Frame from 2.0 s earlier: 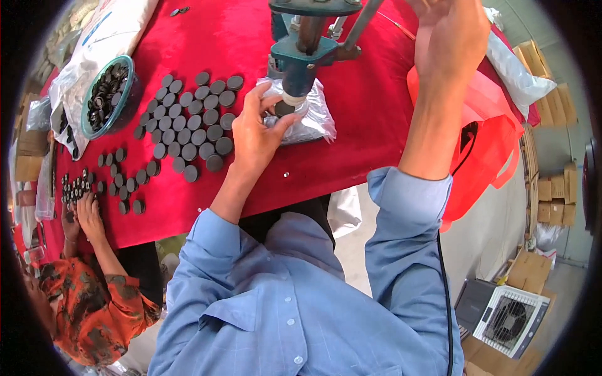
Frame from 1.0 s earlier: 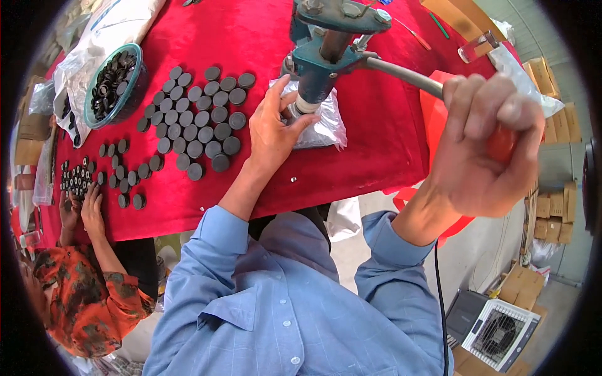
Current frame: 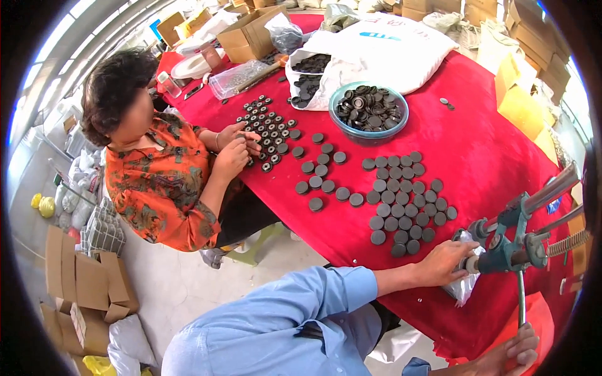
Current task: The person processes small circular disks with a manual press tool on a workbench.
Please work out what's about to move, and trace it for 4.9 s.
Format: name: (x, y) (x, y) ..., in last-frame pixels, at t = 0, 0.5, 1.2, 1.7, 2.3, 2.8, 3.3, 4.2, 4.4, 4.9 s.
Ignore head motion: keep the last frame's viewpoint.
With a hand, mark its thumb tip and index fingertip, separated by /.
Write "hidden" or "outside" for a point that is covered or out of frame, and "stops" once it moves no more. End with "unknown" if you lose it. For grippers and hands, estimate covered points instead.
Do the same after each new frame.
metal press lever with red knob: (522, 301) (531, 288) (443, 122) (423, 56) (418, 62) (410, 94) (408, 82) (419, 85) (405, 99) (404, 73)
black round disk: (428, 235) (428, 235) (358, 167) (284, 108) (298, 105) hidden hidden (371, 111) stops
black round disk: (439, 218) (439, 218) (439, 218) (439, 218) (439, 218) (239, 89) (265, 99) hidden hidden hidden
black round disk: (451, 212) (451, 212) (451, 212) (451, 212) (451, 212) (451, 212) (451, 212) (451, 212) (245, 74) (278, 102)
left hand: (463, 274)/(477, 242) (463, 254)/(475, 222) (285, 128)/(278, 106) (291, 117)/(271, 86) (313, 110)/(285, 70) (245, 96)/(238, 81) (271, 109)/(261, 86) (296, 108)/(278, 76) (254, 92)/(249, 73) (284, 111)/(271, 94)

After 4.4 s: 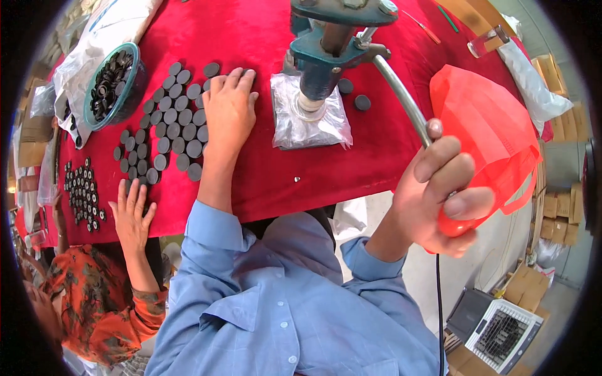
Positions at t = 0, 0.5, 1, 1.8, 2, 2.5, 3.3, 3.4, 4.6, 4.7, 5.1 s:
metal press lever with red knob: (406, 100) (405, 75) (405, 58) (398, 101) (402, 95) (414, 73) (421, 51) (420, 49) (407, 77) (405, 82) (400, 103)
black round disk: (246, 74) (281, 102) (296, 111) hidden hidden hidden hidden hidden (362, 122) stops
black round disk: (232, 151) (232, 151) (232, 151) (235, 152) (245, 150) (292, 116) (306, 111) (306, 111) (306, 111) hidden hidden
black round disk: (228, 134) (228, 134) (228, 134) (228, 134) (228, 134) (228, 134) (228, 134) (228, 134) (228, 134) (230, 135) (240, 137)
left hand: (255, 92)/(251, 73) (285, 111)/(273, 94) (308, 117)/(293, 84) (245, 162)/(242, 142) (254, 157)/(246, 132) (296, 124)/(294, 103) (309, 122)/(296, 92) (310, 121)/(296, 90) (302, 123)/(288, 86) (276, 126)/(265, 101) (243, 144)/(239, 129)
right hand: (475, 248)/(447, 210) (526, 160)/(475, 111) (553, 111)/(485, 48) (469, 230)/(436, 193) (497, 217)/(459, 168) (549, 156)/(496, 96) unknown

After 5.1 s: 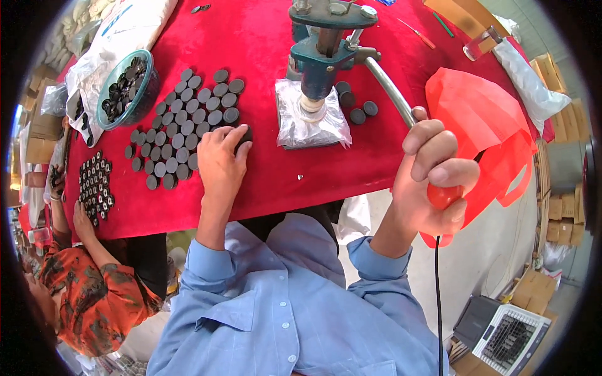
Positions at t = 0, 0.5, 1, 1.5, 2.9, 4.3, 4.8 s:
metal press lever with red knob: (393, 95) (406, 45) (405, 58) (396, 97) (399, 100) (405, 73) (404, 92)
black round disk: (244, 134) (294, 111) (305, 106) hidden (350, 105) hidden hidden
black round disk: (230, 115) (230, 115) (230, 115) hidden (231, 113) (305, 108) hidden
black round disk: (229, 100) (229, 100) (229, 100) (229, 100) (229, 100) (229, 100) (241, 104)
left hand: (246, 143)/(243, 128) (295, 121)/(281, 92) (316, 114)/(301, 79) (248, 100)/(244, 82) (242, 122)/(240, 107) (312, 118)/(294, 83) (246, 111)/(242, 98)
right hand: (469, 214)/(436, 177) (544, 46)/(484, 12) (535, 113)/(498, 71) (463, 220)/(436, 187) (464, 218)/(435, 184) (517, 139)/(480, 108) (489, 207)/(459, 154)

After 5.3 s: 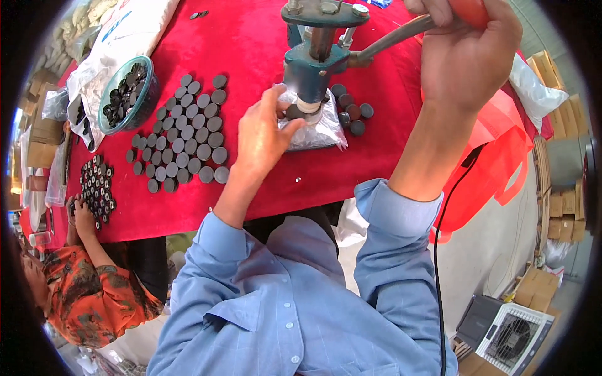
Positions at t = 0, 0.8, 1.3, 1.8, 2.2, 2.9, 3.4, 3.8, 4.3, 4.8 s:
metal press lever with red knob: (397, 36) (395, 104) (399, 118) (457, 68) (411, 55) (385, 106) (428, 82) (443, 70) (395, 86) (410, 114)
black round disk: (221, 174) (222, 176) (223, 177) (300, 111) (301, 110) hidden hidden hidden hidden hidden
black round disk: (219, 155) (219, 155) (219, 155) (219, 155) (219, 155) (218, 159) (265, 131) (299, 110) stops
left hand: (302, 123)/(284, 89) (271, 133)/(259, 117) (239, 183)/(234, 164) (304, 120)/(286, 88) (313, 115)/(291, 80) (228, 167)/(224, 149) (268, 141)/(249, 112) (309, 117)/(289, 79) (300, 120)/(279, 83) (309, 118)/(291, 81)
right hand: outside (456, 217)/(426, 175) (453, 204)/(423, 165) (523, 20)/(465, 1) (521, 38)/(460, 14) (465, 202)/(432, 160) (530, 45)/(497, 36) (518, 20)/(448, 5) (493, 164)/(455, 132) (491, 166)/(448, 124)

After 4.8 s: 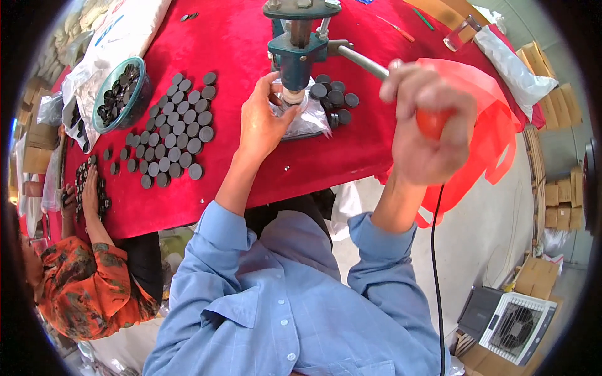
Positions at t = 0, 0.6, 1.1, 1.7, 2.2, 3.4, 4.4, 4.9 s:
metal press lever with red knob: (369, 65) (345, 11) stops
black round disk: (286, 102) (266, 126) (255, 130) (240, 161) (210, 175) (197, 184) (192, 186) (207, 167)
black round disk: (334, 120) (334, 120) (337, 121) (280, 146) (246, 163) (212, 168) (209, 173) (256, 156)
left hand: (296, 109)/(279, 75) (271, 136)/(265, 110) (255, 139)/(257, 118) (277, 158)/(273, 135) (245, 169)/(236, 148) (212, 175)/(217, 157) (218, 183)/(205, 158) (160, 157)/(209, 132)
right hand: (467, 125)/(421, 91) outside (335, 123)/(346, 112) (286, 154)/(290, 136) (252, 170)/(256, 149) (217, 173)/(215, 155) (226, 171)/(220, 159) (238, 165)/(244, 142)

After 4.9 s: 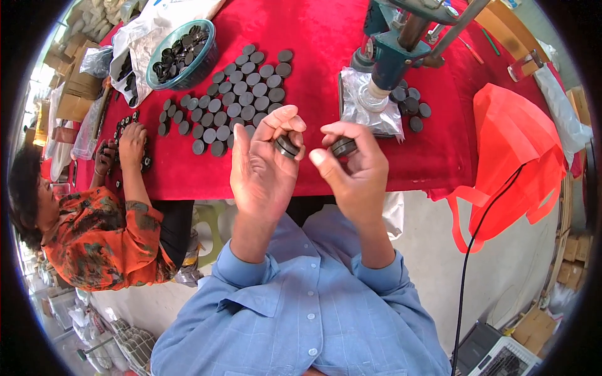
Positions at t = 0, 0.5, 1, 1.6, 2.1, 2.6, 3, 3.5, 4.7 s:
black round disk: (287, 146) (346, 144) hidden hidden hidden hidden hidden hidden hidden
black round disk: (343, 147) (368, 156) hidden hidden hidden hidden hidden hidden hidden
left hand: (231, 124)/(292, 110) (315, 152)/(322, 121) (396, 147)/(402, 116) (402, 135)/(414, 113) (404, 165)/(407, 132) (407, 172)/(419, 146) (405, 177)/(424, 157) (404, 185)/(427, 169) (386, 171)/(392, 144)
right hand: (317, 151)/(329, 129) (355, 151)/(358, 136) (421, 80)/(417, 72) (423, 105)/(420, 90) (406, 115)/(401, 106) (427, 152)/(425, 145) (430, 168)/(430, 158) (429, 186)/(432, 175) (402, 168)/(400, 154)

